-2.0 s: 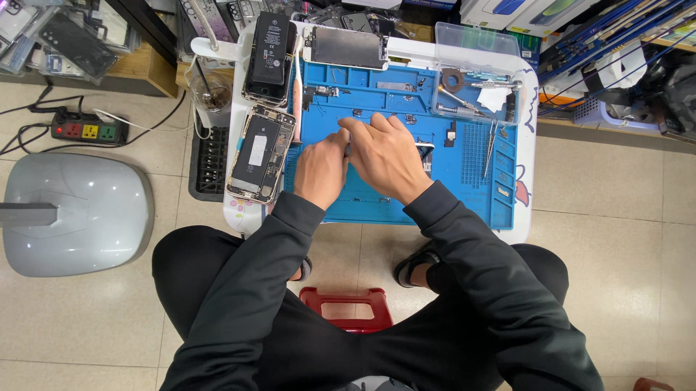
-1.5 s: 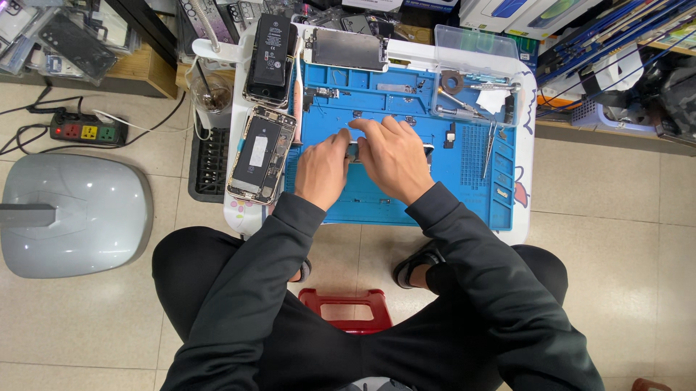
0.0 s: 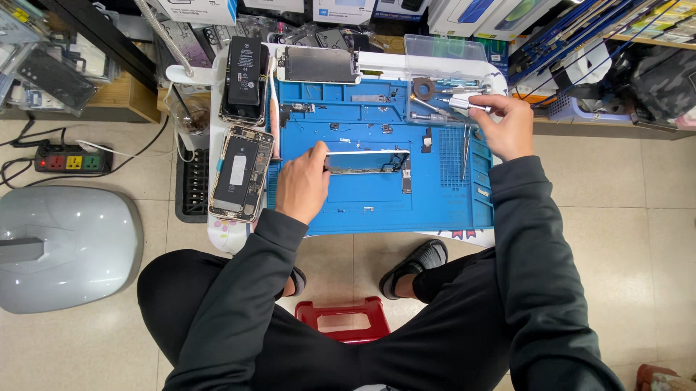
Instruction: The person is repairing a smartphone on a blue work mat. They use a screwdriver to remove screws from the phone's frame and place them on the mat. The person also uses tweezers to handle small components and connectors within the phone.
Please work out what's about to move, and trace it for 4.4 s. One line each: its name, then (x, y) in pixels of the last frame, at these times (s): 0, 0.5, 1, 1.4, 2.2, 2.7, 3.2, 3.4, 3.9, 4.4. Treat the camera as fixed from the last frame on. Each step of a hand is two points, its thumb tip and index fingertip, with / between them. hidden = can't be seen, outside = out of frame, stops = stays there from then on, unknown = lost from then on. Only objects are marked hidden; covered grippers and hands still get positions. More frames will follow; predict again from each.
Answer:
precision screwdriver with pale blue grip: (463, 103) (452, 106) stops
metal tweezers: (465, 153) (465, 153) (465, 153) (467, 161) (385, 190) (364, 174) (358, 173) stops
right hand: (471, 109)/(471, 96) (465, 114)/(463, 103) (466, 137)/(463, 119) (465, 142)/(463, 120) (377, 183)/(381, 161) (347, 179)/(344, 172) (344, 175)/(342, 170) stops

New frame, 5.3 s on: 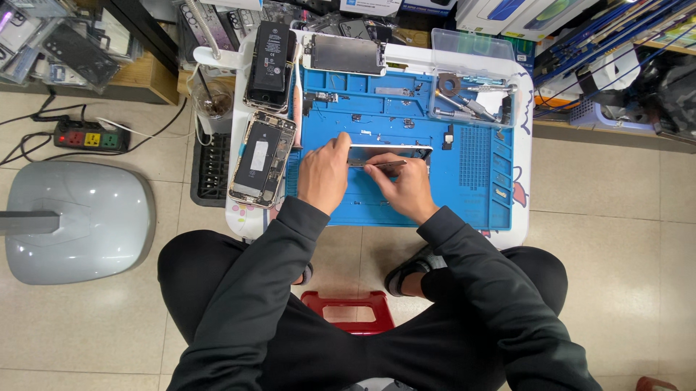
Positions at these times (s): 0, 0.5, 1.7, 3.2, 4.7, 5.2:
metal tweezers: (383, 164) (385, 165) (381, 167) (423, 98) (422, 97) (489, 118)
right hand: (369, 163)/(368, 163) (372, 169)/(370, 168) (372, 170)/(369, 166) (404, 103)/(405, 101) (404, 101)/(403, 100) (467, 109)/(469, 91)

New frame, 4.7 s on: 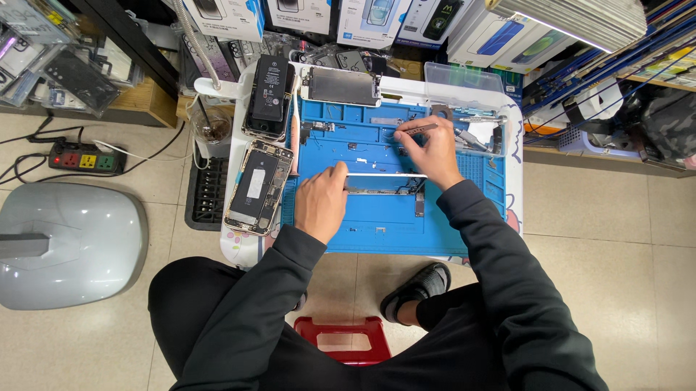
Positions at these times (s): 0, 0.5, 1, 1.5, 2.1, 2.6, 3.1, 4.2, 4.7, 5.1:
precision screwdriver with pale blue grip: (469, 138) (469, 138) (469, 138) (469, 138) (469, 138) (474, 136) (448, 151) (377, 182) stops
metal tweezers: (416, 129) (482, 154) (492, 187) (473, 189) (476, 182) stops
right hand: (398, 133)/(398, 132) (460, 143)/(462, 127) (488, 172)/(486, 163) (471, 178)/(471, 172) (486, 149)/(488, 147) (471, 138)/(475, 133) (436, 153)/(448, 142) (368, 180)/(374, 182) stops

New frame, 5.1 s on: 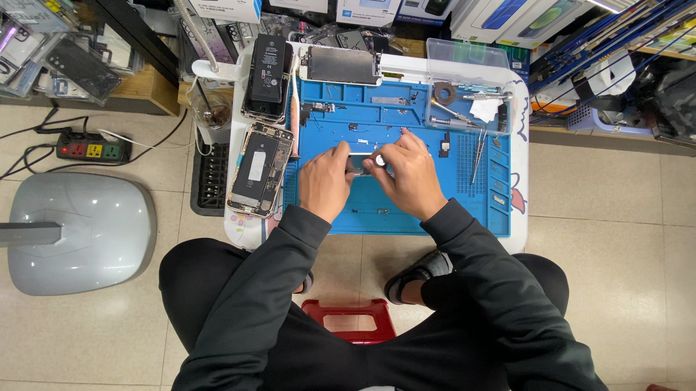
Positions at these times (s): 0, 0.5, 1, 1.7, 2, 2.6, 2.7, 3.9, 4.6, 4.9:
precision screwdriver with pale blue grip: (378, 161) (378, 160) (378, 160) (356, 161) stops
right hand: (367, 159)/(373, 162) (366, 159)/(373, 162) (365, 158)/(373, 161) (359, 155)/(364, 155) (360, 156)/(357, 150) (356, 159)/(358, 144) (364, 154)/(361, 143) (362, 163)/(363, 158) stops

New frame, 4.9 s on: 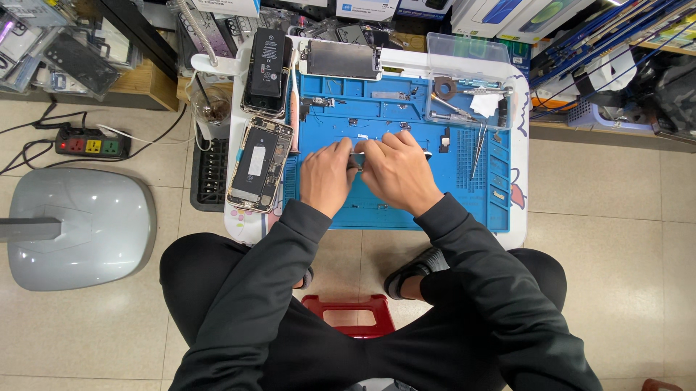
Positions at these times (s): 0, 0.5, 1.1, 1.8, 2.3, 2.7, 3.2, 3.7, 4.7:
precision screwdriver with pale blue grip: (359, 153) (360, 153) (360, 152) (364, 152) (430, 128) (499, 107) (482, 104) (480, 110) (475, 111)
metal tweezers: (478, 152) (478, 152) (478, 152) (478, 152) (478, 152) (478, 152) (478, 152) (478, 152) (447, 159)
right hand: (368, 158)/(366, 153) (364, 154)/(365, 152) (367, 154)/(363, 151) (373, 153)/(364, 147) (440, 124)/(436, 124) (506, 113)/(508, 102) (488, 112)/(489, 102) (493, 113)/(491, 106) (462, 155)/(452, 146)

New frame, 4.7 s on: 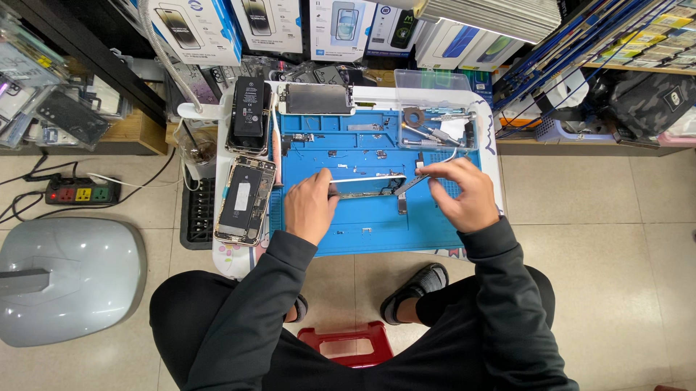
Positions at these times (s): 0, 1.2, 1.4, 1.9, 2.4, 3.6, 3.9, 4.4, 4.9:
metal tweezers: (415, 181) (365, 200) (363, 196) (363, 196) (363, 195) (364, 196) stops
right hand: (430, 176)/(420, 169) (359, 203)/(359, 201) (356, 197)/(355, 196) (355, 196)/(355, 194) (355, 195)/(354, 194) (356, 197)/(355, 195) stops

